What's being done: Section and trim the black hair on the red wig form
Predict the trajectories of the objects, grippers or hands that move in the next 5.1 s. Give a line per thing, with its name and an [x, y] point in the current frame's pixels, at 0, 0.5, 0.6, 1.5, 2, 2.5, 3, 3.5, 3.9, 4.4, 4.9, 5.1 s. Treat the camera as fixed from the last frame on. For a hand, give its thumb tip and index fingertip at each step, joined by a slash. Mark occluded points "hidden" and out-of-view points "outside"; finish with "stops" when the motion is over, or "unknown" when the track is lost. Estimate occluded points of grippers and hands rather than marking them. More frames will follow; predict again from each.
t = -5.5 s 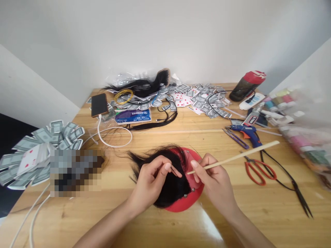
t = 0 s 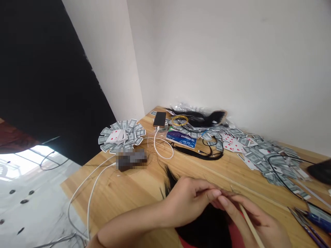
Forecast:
thin wooden stick: [252, 228] outside outside outside [283, 238] [242, 221] [227, 239] [221, 237] [233, 245] [223, 235] [226, 228] [231, 237]
thin strand of black hair: [223, 192] [223, 189] [224, 188] [226, 185] [216, 170] [214, 170] [222, 189] [217, 188] [219, 187] [215, 186] [216, 186] [213, 183]
left hand: [221, 191]/[226, 203] [221, 193]/[223, 199] [222, 192]/[220, 197] [213, 184]/[209, 193] [202, 159]/[191, 167] [196, 152]/[192, 158] [219, 188]/[216, 199] [218, 192]/[218, 202] [212, 187]/[209, 193] [214, 189]/[212, 197] [212, 185]/[206, 193] [213, 173]/[203, 181]
right hand: [218, 200]/[215, 199] [224, 190]/[220, 197] [225, 190]/[221, 198] [254, 187]/[251, 195] [249, 180]/[245, 187] [248, 187]/[238, 185] [235, 195]/[224, 198] [225, 201]/[214, 186] [234, 196]/[227, 200] [226, 196]/[215, 181] [227, 191]/[223, 199] [227, 192]/[224, 200]

